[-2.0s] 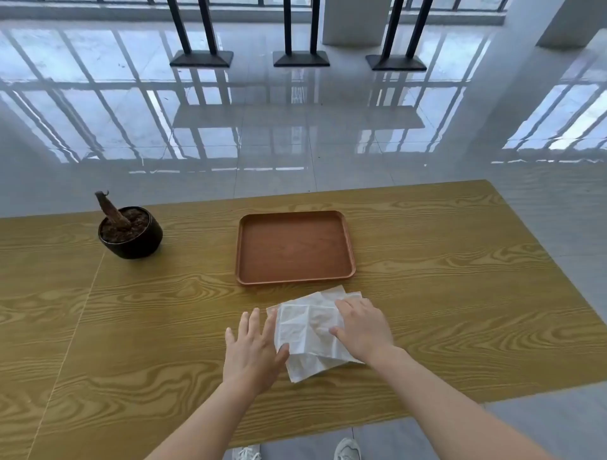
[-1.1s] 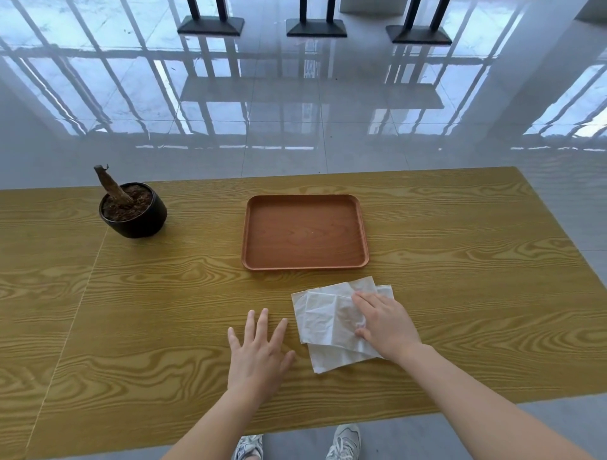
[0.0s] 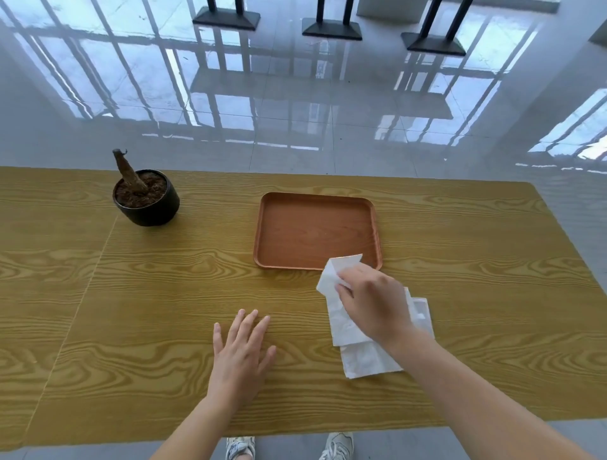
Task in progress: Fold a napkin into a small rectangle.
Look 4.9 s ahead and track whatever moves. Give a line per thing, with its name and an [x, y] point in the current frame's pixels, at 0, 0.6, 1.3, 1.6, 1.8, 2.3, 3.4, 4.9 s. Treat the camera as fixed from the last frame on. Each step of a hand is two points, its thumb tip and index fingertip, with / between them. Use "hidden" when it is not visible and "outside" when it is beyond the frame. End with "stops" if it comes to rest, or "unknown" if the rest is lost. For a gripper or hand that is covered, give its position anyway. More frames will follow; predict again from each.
white paper napkin: [343, 277] [271, 331] [268, 333] [265, 333] [269, 335] [272, 336] stops
left hand: [274, 346]/[266, 318] [244, 345]/[222, 324] [234, 324]/[218, 301] [275, 390]/[272, 367] [284, 414]/[274, 384] [264, 399]/[265, 391] [264, 367]/[264, 369] [261, 369]/[253, 353]
right hand: [346, 289]/[352, 296] [295, 363]/[293, 351] [308, 356]/[304, 330] [309, 355]/[300, 340] [314, 381]/[305, 358] [310, 392]/[305, 364] [296, 366]/[291, 363] [295, 346]/[301, 332]

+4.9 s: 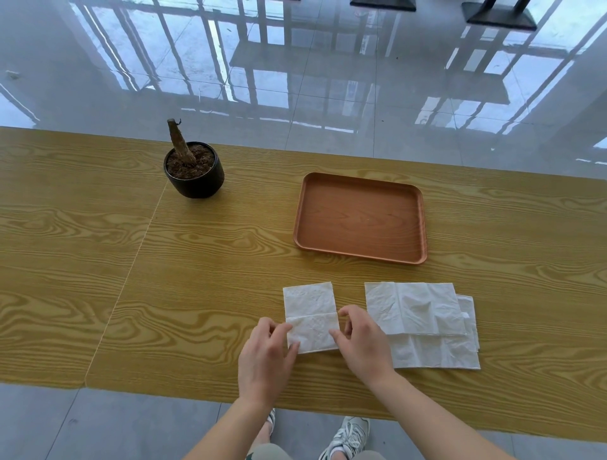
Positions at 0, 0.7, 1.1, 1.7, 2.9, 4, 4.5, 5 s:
white paper napkin: [311, 318] [312, 319] [312, 319] [313, 319] [312, 331] [314, 335] [310, 322] [294, 308]
left hand: [296, 347]/[289, 331] [290, 294]/[279, 279] [291, 298]/[285, 288] [288, 296]/[292, 292] [292, 325]/[287, 314] [294, 346]/[290, 349] [268, 331]/[254, 308] [313, 357]/[296, 337]
right hand: [331, 330]/[337, 316] [332, 286]/[334, 273] [329, 290]/[332, 286] [334, 292]/[336, 287] [335, 322]/[337, 324] [329, 319]/[332, 316] [338, 316]/[341, 322] [320, 316]/[320, 321]

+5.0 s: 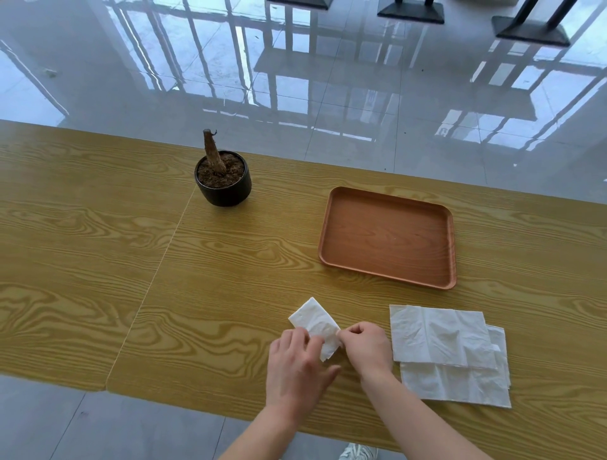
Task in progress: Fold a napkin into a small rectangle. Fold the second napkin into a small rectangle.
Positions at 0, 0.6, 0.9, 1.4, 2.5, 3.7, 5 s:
white paper napkin: [317, 326] [306, 318] [301, 300] [297, 289] stops
white paper napkin: [441, 336] [441, 336] [441, 336] [441, 336] [439, 334] [390, 337] [375, 339]
white paper napkin: [455, 385] [455, 385] [455, 385] [455, 385] [455, 385] [491, 364] [489, 357]
left hand: [334, 379]/[318, 357] [294, 356]/[297, 360] [285, 336]/[290, 338] [282, 325]/[285, 322] [413, 354]/[407, 326] [355, 337]/[355, 336] [366, 379]/[366, 390]
right hand: [342, 336]/[342, 341] [323, 331]/[331, 345] [316, 315]/[322, 323] [305, 304]/[309, 300] [448, 377]/[448, 371] [479, 379]/[480, 367] [395, 332]/[399, 332]

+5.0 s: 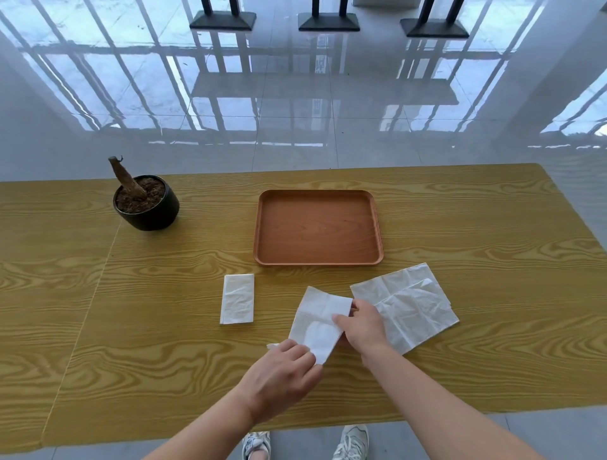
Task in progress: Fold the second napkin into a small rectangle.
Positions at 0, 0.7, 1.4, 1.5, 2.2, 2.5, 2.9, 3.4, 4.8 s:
left hand: [306, 363]/[307, 374] [322, 364]/[333, 346] [297, 364]/[298, 357] [297, 358]/[297, 356] [291, 334]/[290, 331] [299, 371]/[304, 345] [309, 387]/[306, 347] [296, 298]/[286, 281] [293, 331]/[295, 340]
right hand: [334, 314]/[337, 313] [363, 369]/[336, 338] [344, 352]/[342, 353] [341, 349]/[342, 351] [341, 327]/[342, 325] [344, 351]/[339, 339] [341, 370]/[334, 352] [333, 291]/[337, 286] [341, 325]/[335, 324]

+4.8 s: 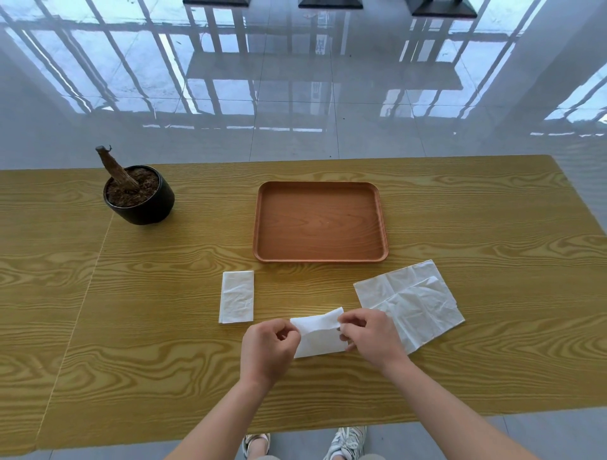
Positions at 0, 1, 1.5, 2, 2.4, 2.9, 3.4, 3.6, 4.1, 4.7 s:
white paper napkin: [319, 333] [315, 339] [316, 339] [315, 341] [313, 343] [311, 326] [285, 318] [266, 309] [239, 291] [237, 296]
left hand: [295, 331]/[297, 342] [294, 350]/[293, 354] [300, 369]/[298, 361] [281, 361]/[287, 357] [305, 358]/[296, 369] [310, 339]/[305, 350] [277, 337]/[272, 333] [256, 326]/[252, 322] [225, 300]/[224, 298] [224, 306]/[225, 305]
right hand: [345, 326]/[338, 324] [344, 345]/[344, 347] [340, 340]/[339, 342] [333, 325]/[337, 328] [331, 337]/[340, 342] [323, 334]/[331, 340] [295, 329]/[303, 333] [274, 322]/[283, 326] [245, 303]/[253, 309] [246, 307]/[253, 313]

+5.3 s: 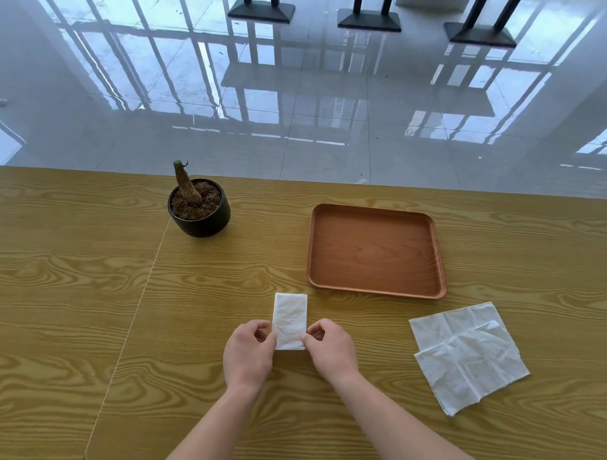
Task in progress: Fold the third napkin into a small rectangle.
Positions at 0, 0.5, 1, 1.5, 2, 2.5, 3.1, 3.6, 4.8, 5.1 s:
white paper napkin: [471, 367] [471, 367] [471, 367] [469, 362] [466, 362] [465, 362] [451, 351] [377, 351] [373, 366] [371, 374]
left hand: [274, 330]/[269, 322] [327, 344]/[324, 331] [438, 353]/[422, 334] [438, 359]/[434, 354] [441, 347]/[437, 345] [447, 351]/[448, 356] [417, 369]/[426, 381] [325, 375]/[338, 374] [363, 409]/[369, 406] [355, 402]/[359, 416]
right hand: [303, 332]/[307, 334] [380, 347]/[380, 347] [484, 377]/[481, 375] [496, 369]/[495, 368] [482, 357]/[483, 357] [471, 339]/[473, 348] [464, 347]/[462, 342] [405, 386]/[403, 393] [403, 395]/[408, 405] [399, 394]/[410, 412]

